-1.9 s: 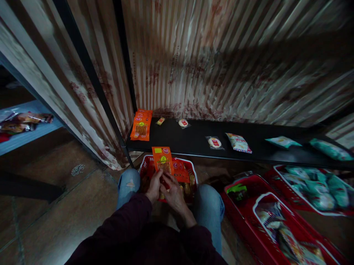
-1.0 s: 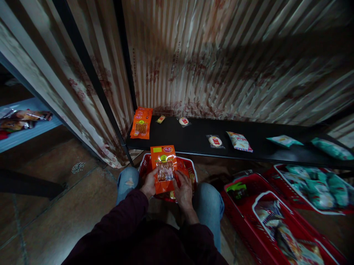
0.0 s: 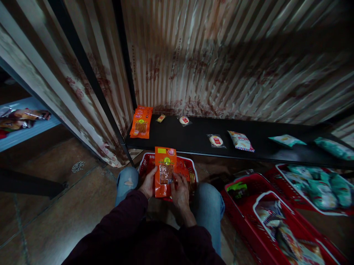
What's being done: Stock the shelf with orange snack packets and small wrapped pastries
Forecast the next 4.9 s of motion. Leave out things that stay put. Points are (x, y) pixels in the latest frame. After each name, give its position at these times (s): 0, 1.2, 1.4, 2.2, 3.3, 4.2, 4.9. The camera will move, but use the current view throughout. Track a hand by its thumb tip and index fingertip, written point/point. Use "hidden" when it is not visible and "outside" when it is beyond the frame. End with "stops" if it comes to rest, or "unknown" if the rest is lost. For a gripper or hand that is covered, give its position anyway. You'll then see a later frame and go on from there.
orange snack packet: (165, 172) (172, 169) (170, 169) (159, 155) (148, 137) (143, 132) (142, 130)
left hand: (159, 167)/(169, 169) (168, 178)/(163, 172) (167, 177)/(161, 172) (151, 161)/(150, 161) (139, 142)/(140, 141) (135, 137)/(135, 133) (134, 134)/(135, 131)

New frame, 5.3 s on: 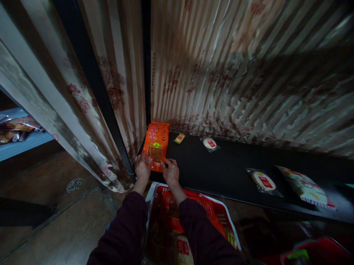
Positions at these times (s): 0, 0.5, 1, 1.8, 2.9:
right hand: (163, 163)/(162, 160) (164, 163)/(163, 161) (165, 162)/(166, 158) (164, 159)/(166, 151) (163, 160)/(166, 152)

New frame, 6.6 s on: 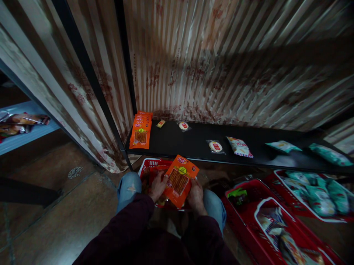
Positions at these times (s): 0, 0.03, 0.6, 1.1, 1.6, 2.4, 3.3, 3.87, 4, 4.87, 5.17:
orange snack packet: (179, 180) (179, 180) (174, 172) (175, 172) (173, 172) (165, 169) (165, 173) (166, 175) (167, 175) (174, 171) (172, 172)
left hand: (167, 177)/(167, 174) (168, 177)/(168, 175) (166, 173)/(167, 175) (166, 178)/(167, 172) (164, 179)/(162, 168) (166, 171)/(168, 171) (159, 170)/(167, 170) (160, 170)/(170, 172) (162, 169)/(170, 171) (171, 179)/(167, 171) (167, 178)/(166, 174)
right hand: (190, 178)/(188, 178) (190, 178)/(189, 178) (182, 181)/(181, 176) (182, 185)/(181, 177) (181, 183)/(180, 176) (165, 188)/(163, 177) (175, 181)/(175, 173) (176, 184)/(172, 175) (174, 183)/(172, 175) (180, 178)/(175, 177) (178, 176)/(174, 176)

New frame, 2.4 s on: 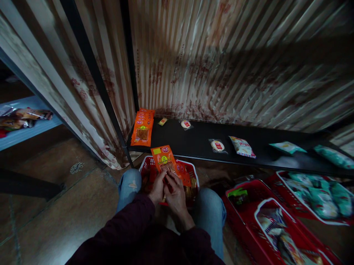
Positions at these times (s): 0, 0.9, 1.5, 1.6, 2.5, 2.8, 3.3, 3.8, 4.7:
orange snack packet: (166, 166) (166, 171) (167, 173) (168, 173) (176, 169) (173, 169) (167, 163) (159, 154) (150, 140)
left hand: (167, 168)/(169, 169) (160, 168)/(168, 168) (162, 168)/(171, 169) (163, 167)/(171, 169) (172, 177)/(168, 168) (168, 175)/(167, 172) (161, 167)/(160, 164) (152, 155)/(153, 153) (143, 138)/(142, 134)
right hand: (166, 185)/(164, 175) (176, 179)/(176, 171) (177, 181)/(173, 172) (175, 181)/(173, 173) (181, 176)/(177, 175) (179, 174)/(175, 174) (171, 169)/(170, 168) (163, 159)/(162, 156) (153, 143)/(153, 141)

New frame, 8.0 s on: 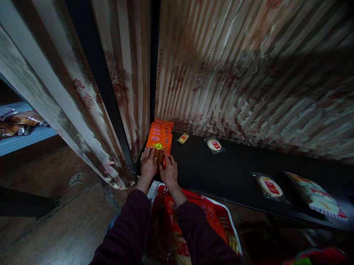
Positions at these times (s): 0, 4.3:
orange snack packet: (158, 155) (161, 167)
orange snack packet: (194, 216) (215, 245)
left hand: (154, 158)/(154, 150) (200, 227)/(198, 231)
right hand: (162, 165)/(165, 155) (244, 260)/(226, 245)

